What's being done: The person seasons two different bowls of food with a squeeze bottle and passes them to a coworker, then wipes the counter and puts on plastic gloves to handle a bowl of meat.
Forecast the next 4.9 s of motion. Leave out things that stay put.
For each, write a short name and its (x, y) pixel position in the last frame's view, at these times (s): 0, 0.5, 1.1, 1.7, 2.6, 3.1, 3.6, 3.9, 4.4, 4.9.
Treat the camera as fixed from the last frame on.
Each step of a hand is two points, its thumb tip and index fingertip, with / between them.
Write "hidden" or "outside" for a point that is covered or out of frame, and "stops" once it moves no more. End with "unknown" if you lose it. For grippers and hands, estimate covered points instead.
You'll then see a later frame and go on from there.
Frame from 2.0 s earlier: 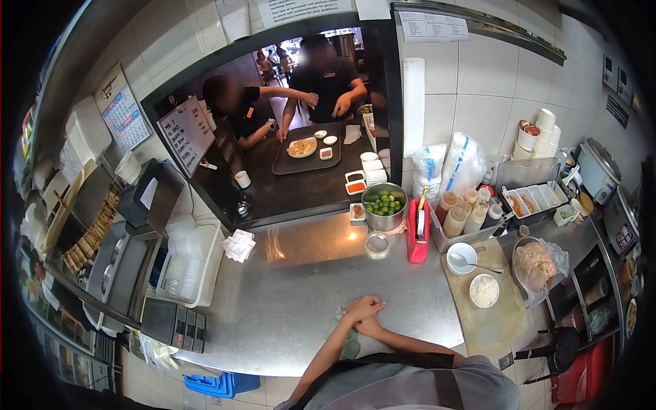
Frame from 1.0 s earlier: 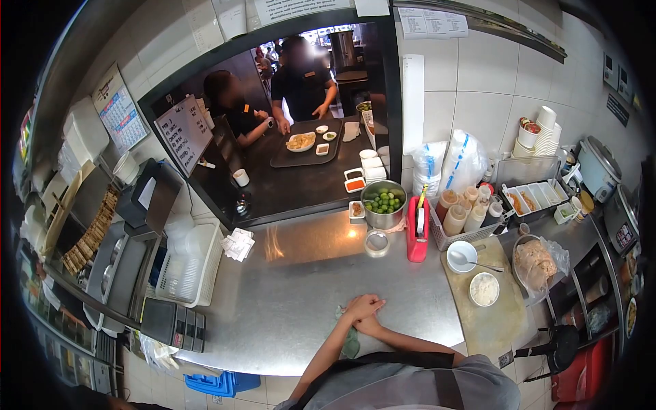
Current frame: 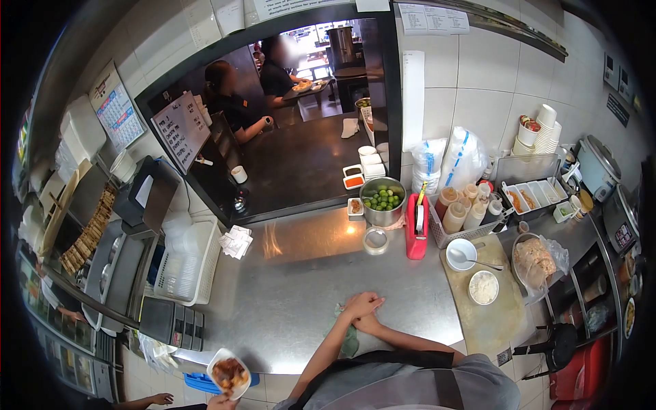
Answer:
white square bowl of roast meat: (229, 373) (229, 373) (229, 373) (282, 305) (331, 296) (328, 294) (328, 295) (330, 293) stops
squeeze bottle of pale sauce: (475, 213) (475, 213) (475, 213) (475, 213) (412, 216) (364, 261) (359, 254) (374, 259) (371, 271) (478, 200)
green cleaning cloth: (348, 339) (348, 339) (349, 323) (368, 307) stops
left hand: (382, 300)/(375, 305) (383, 301)/(376, 306) (306, 282)/(309, 279) (255, 312)/(260, 308) (310, 307)/(306, 297) (320, 306)/(313, 297) (320, 306)/(314, 297) (321, 306)/(315, 298) stops
right hand: (349, 318)/(344, 307) (350, 317)/(344, 308) (356, 301)/(351, 301) (467, 227)/(483, 214) (406, 213)/(411, 199) (354, 274)/(346, 266) (345, 268)/(344, 263) (360, 274)/(357, 263) (361, 278)/(366, 256) (468, 201)/(483, 184)

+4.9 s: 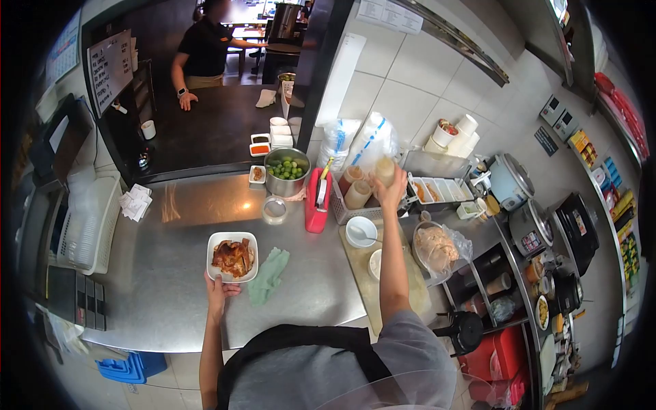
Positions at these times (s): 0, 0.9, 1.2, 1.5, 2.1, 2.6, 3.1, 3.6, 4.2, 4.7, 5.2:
white square bowl of roast meat: (233, 257) (231, 258) (230, 259) (230, 257) (227, 259) (227, 261) (229, 263) (230, 260) (228, 262) (225, 253) (209, 170)
squeeze bottle of pale sauce: (385, 178) (379, 195) stops
squeeze bottle of dark sauce: (397, 195) (398, 194) (407, 183) (376, 178) (262, 227) (263, 212) (255, 213) (270, 218) (280, 234) (280, 252) (307, 224)
left hand: (218, 274)/(216, 268) (219, 278)/(211, 265) (220, 279)/(211, 262) (223, 274)/(214, 259) (228, 276)/(212, 257) (227, 275)/(214, 262) (207, 250)/(206, 247) (213, 264)/(210, 256) (222, 278)/(216, 272) (222, 273)/(217, 259) (197, 191)/(193, 183)
right hand: (375, 179)/(393, 165) (388, 200)/(406, 195) (399, 184)/(417, 178) (374, 168)/(387, 155) (249, 239)/(235, 232) (246, 225)/(243, 223) (239, 228)/(237, 227) (253, 231)/(252, 228) (265, 241)/(261, 240) (270, 263)/(263, 241) (295, 227)/(310, 202)

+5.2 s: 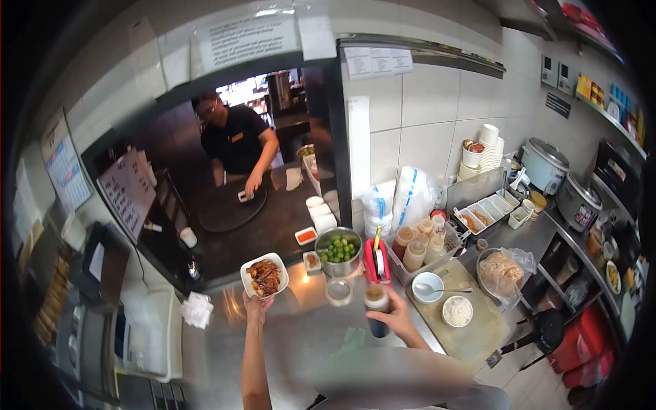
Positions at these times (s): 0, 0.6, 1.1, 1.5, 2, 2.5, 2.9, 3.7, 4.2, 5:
white square bowl of roast meat: (264, 277) (252, 247) (228, 212) (228, 212) (228, 212) (228, 212) (228, 212) (228, 212) (228, 212) hidden
squeeze bottle of dark sauce: (377, 311) (463, 285) (457, 220) (453, 226) (453, 238) stops
white paper order ticket: (359, 63) (359, 63) (359, 63) (359, 63) (359, 63) (359, 63) (359, 68) (242, 331) (183, 303) (196, 307)
left hand: (258, 294)/(251, 286) (245, 264)/(243, 261) (240, 356)/(234, 348) (240, 370)/(235, 364) (242, 369)/(238, 365) (242, 368)/(240, 366) (243, 364)/(235, 362) (245, 333)/(239, 328) (187, 301)/(179, 302) (232, 331)/(209, 320)
right hand: (366, 316)/(374, 288) (450, 287)/(469, 264) (446, 226)/(460, 204) (444, 230)/(456, 209) (449, 242)/(460, 226) (372, 120)/(353, 95) (342, 105)/(350, 84) (308, 376)/(297, 368) stops

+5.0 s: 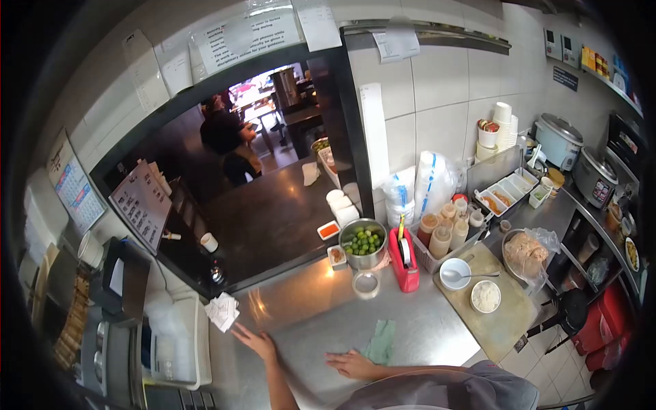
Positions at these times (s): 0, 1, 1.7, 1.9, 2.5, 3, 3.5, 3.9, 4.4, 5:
left hand: (260, 333)/(236, 324) (320, 381)/(305, 373) (327, 375)/(309, 367) (327, 375)/(308, 367) unknown
right hand: (340, 370)/(329, 364) (292, 377)/(289, 375) (298, 396)/(297, 390) stops

